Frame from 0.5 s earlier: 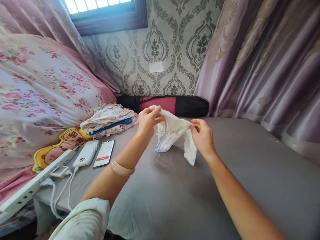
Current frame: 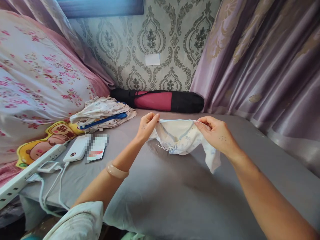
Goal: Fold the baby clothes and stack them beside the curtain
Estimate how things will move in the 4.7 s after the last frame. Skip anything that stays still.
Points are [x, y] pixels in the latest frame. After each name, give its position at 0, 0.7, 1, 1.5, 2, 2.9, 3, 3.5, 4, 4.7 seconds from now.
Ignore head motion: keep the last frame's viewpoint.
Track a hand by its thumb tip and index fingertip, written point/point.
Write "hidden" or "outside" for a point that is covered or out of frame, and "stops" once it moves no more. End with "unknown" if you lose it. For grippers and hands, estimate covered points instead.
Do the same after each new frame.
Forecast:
white baby shirt with blue trim: [180, 137] [192, 144] [189, 145] [194, 158] [192, 134] [188, 144] [189, 148] [188, 192] [176, 177] [176, 155]
left hand: [160, 114]/[158, 122] [172, 128]/[171, 124] [174, 120]/[170, 120] [173, 101]/[161, 106] [172, 95]/[165, 107] [170, 114]/[165, 115] [169, 114]/[165, 116] [162, 132]/[158, 137] [166, 141]/[163, 143] [167, 128]/[164, 130]
right hand: [197, 122]/[195, 124] [216, 127]/[213, 130] [221, 127]/[215, 130] [243, 115]/[233, 121] [239, 106]/[225, 112] [219, 120]/[215, 125] [224, 123]/[217, 126] [229, 146]/[220, 148] [192, 148]/[193, 151] [189, 133]/[190, 135]

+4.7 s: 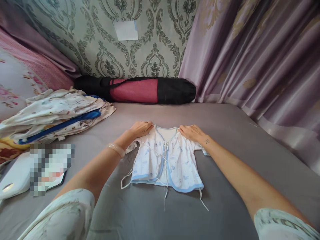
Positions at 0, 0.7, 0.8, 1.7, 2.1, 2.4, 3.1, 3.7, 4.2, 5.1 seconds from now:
white baby shirt with blue trim: [166, 157] [166, 153] [166, 151] stops
left hand: [153, 127]/[150, 128] [155, 122]/[149, 124] [155, 122]/[148, 124] [132, 140]/[126, 139] [120, 130]/[118, 129] [117, 128]/[121, 125] [120, 128]/[123, 127] [145, 126]/[148, 126] [159, 134]/[158, 125] [161, 165]/[158, 159]
right hand: [180, 130]/[181, 131] [176, 124]/[177, 124] [176, 123]/[177, 124] [204, 143]/[204, 140] [220, 143]/[213, 141] [214, 136]/[216, 135] [214, 133]/[214, 132] [187, 131]/[183, 127] [173, 133]/[177, 126] [166, 164]/[168, 156]

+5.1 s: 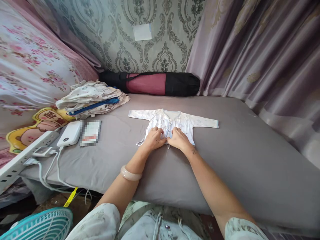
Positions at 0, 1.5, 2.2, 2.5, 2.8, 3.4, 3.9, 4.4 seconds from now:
left hand: [165, 138]/[163, 134] [172, 133]/[173, 136] [152, 134]/[151, 133] [152, 135]/[145, 141] [150, 138]/[144, 142] [151, 131]/[149, 131] [163, 136]/[160, 127] [165, 114]/[168, 116]
right hand: [169, 137]/[172, 133] [172, 126]/[172, 125] [188, 126]/[188, 129] [187, 141]/[195, 150] [188, 145]/[196, 149] [189, 134]/[191, 136] [177, 135]/[184, 127] [177, 116]/[174, 117]

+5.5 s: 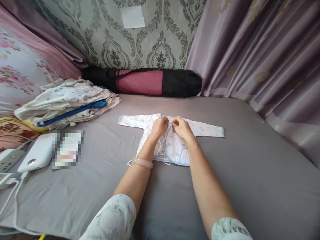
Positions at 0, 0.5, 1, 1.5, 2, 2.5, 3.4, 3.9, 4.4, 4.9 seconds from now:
left hand: [165, 123]/[169, 122] [163, 126]/[165, 121] [169, 129]/[166, 125] [166, 133]/[166, 131] [160, 128]/[162, 128] [158, 125]/[160, 122] [168, 127]/[167, 121] [163, 127]/[163, 124] [156, 150]/[154, 137] [165, 145]/[164, 135]
right hand: [173, 125]/[172, 124] [169, 131]/[170, 126] [173, 127]/[171, 126] [174, 125]/[176, 120] [165, 122]/[165, 123] [161, 115]/[160, 113] [174, 121]/[179, 116] [175, 129]/[176, 121] [161, 148]/[165, 136] [166, 135]/[169, 127]

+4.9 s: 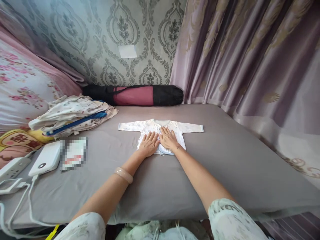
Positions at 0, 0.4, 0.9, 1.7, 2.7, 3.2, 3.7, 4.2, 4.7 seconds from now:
left hand: [159, 141]/[158, 134] [156, 142]/[154, 134] [150, 145]/[147, 136] [138, 147]/[136, 147] [123, 129]/[125, 127] [146, 132]/[146, 127] [156, 138]/[153, 131] [159, 134]/[160, 129] [164, 139]/[159, 132]
right hand: [160, 134]/[161, 128] [160, 137]/[161, 130] [169, 138]/[173, 131] [183, 144]/[182, 144] [190, 149]/[192, 156] [190, 149]/[190, 154] [166, 137]/[169, 130] [165, 131]/[165, 129] [164, 124]/[167, 121]

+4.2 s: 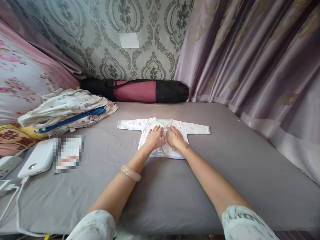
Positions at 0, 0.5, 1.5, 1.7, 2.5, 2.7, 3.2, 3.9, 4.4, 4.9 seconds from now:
left hand: [161, 134]/[163, 129] [167, 141]/[162, 132] [165, 139]/[153, 130] [163, 139]/[152, 131] [170, 143]/[164, 134] [171, 142]/[166, 132] [173, 141]/[169, 137] [183, 128]/[183, 124] [186, 131]/[183, 123] [186, 132]/[184, 124]
right hand: [168, 132]/[168, 129] [167, 124]/[170, 120] [149, 122]/[151, 117] [150, 121]/[150, 116] [176, 127]/[180, 122] [177, 126]/[179, 121] [191, 122]/[192, 119] [207, 128]/[209, 127] [208, 121]/[207, 120] [195, 115]/[195, 114]

